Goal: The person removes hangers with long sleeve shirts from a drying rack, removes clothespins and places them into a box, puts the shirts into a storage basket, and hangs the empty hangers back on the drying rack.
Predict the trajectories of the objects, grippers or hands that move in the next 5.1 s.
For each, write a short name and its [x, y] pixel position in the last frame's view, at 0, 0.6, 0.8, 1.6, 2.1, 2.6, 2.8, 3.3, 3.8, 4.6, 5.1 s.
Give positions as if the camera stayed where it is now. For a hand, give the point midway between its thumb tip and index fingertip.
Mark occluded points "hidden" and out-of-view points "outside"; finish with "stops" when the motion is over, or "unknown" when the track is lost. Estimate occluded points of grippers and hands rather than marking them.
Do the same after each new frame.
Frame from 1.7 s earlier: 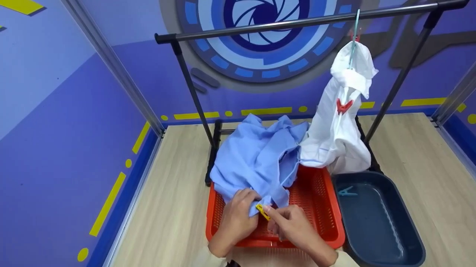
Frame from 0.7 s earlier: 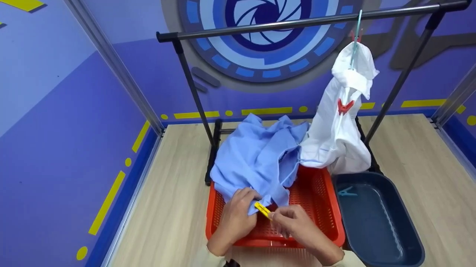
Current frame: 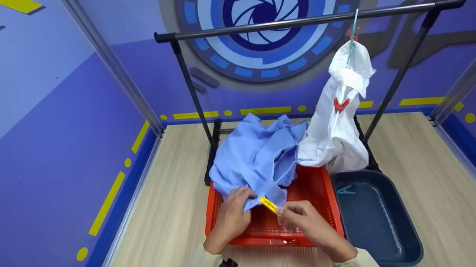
yellow clothespin: [270, 205] [298, 185] [306, 181] [336, 180] [347, 185] [351, 191] [350, 200] [347, 202] [347, 202] [345, 206] [345, 206]
light blue hanger: [286, 168] [286, 168] [286, 168] [286, 168] [286, 168] [286, 168] [286, 168] [286, 168] [286, 168] [272, 159] [281, 179]
left hand: [255, 204] [254, 204] [253, 204] [255, 204] [254, 205] [254, 206] [254, 205] [255, 206] [253, 205] [233, 195] [228, 213]
right hand: [281, 217] [302, 195] [309, 191] [337, 189] [348, 195] [357, 200] [357, 207] [356, 212] [354, 206] [338, 195] [328, 180]

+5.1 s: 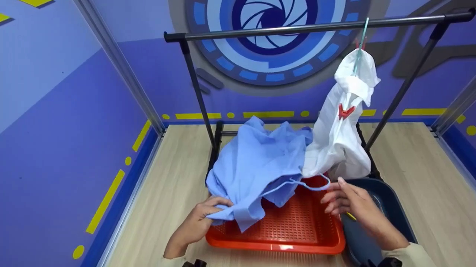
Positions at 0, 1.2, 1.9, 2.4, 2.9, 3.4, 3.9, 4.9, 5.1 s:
light blue hanger: [285, 184] [295, 197] [307, 194] [314, 192] [314, 188] [298, 193] [294, 196] [280, 215] [278, 213]
left hand: [230, 216] [263, 208] [253, 208] [235, 202] [233, 202] [238, 201] [242, 204] [242, 191] [245, 193]
right hand: [332, 186] [316, 199] [313, 198] [322, 195] [326, 195] [328, 198] [329, 202] [329, 212] [331, 208]

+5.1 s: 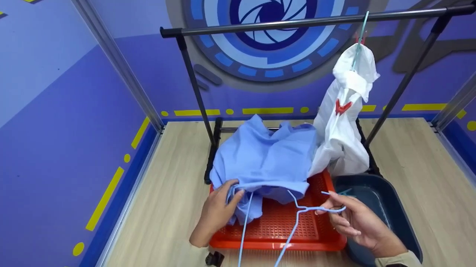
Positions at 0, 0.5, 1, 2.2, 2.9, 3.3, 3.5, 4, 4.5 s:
light blue hanger: [277, 210] [272, 206] [270, 214] [248, 187] [256, 181] [271, 177] [277, 176] [293, 187] [289, 192]
left hand: [244, 190] [269, 212] [272, 223] [205, 180] [204, 169] [184, 170] [186, 172] [223, 191] [236, 210]
right hand: [329, 204] [329, 194] [327, 195] [307, 198] [313, 208] [331, 203] [340, 201] [357, 197] [360, 184]

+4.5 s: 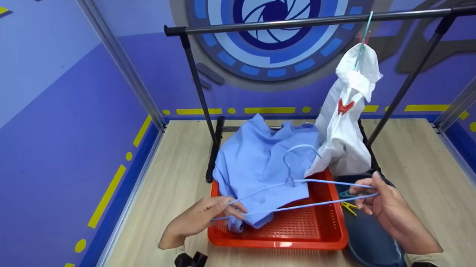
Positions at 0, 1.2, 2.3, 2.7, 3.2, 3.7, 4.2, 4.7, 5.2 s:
light blue hanger: [292, 191] [218, 125] [224, 82] [226, 88] [221, 88] stops
left hand: [238, 209] [193, 175] [217, 121] [219, 124] [220, 135] [239, 166] [263, 221] [263, 230] [256, 213]
right hand: [363, 183] [361, 187] [357, 190] [355, 190] [344, 191] [327, 190] [307, 192] [300, 192] [303, 193]

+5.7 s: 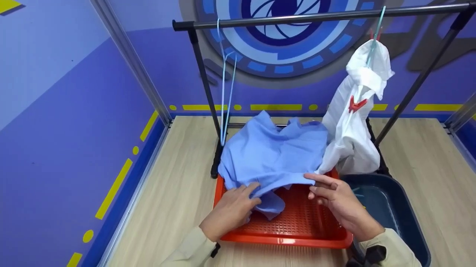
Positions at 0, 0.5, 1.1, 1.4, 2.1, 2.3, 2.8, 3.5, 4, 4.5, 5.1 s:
left hand: [258, 207] [256, 197] [257, 184] [259, 174] [272, 169] [280, 169] [288, 178] [284, 173] [290, 178] [287, 181] [282, 179]
right hand: [308, 185] [310, 181] [311, 179] [312, 182] [294, 183] [287, 185] [284, 183] [290, 187] [286, 195] [285, 192] [301, 189]

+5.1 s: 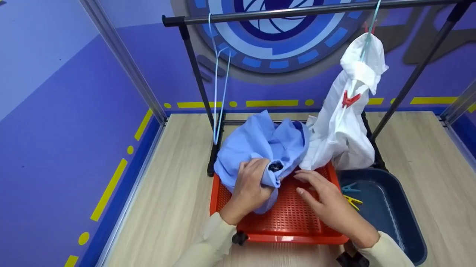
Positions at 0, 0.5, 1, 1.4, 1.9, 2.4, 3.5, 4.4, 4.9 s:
light blue shirt: [260, 154] [259, 154] [258, 154] [259, 155] [261, 157] [270, 159] [285, 166] [276, 160] [276, 160]
left hand: [278, 176] [275, 173] [271, 173] [268, 178] [281, 188] [296, 198] [322, 216] [308, 194] [313, 196]
right hand: [297, 186] [318, 186] [325, 189] [329, 193] [330, 194] [331, 195] [330, 191] [301, 196] [294, 177]

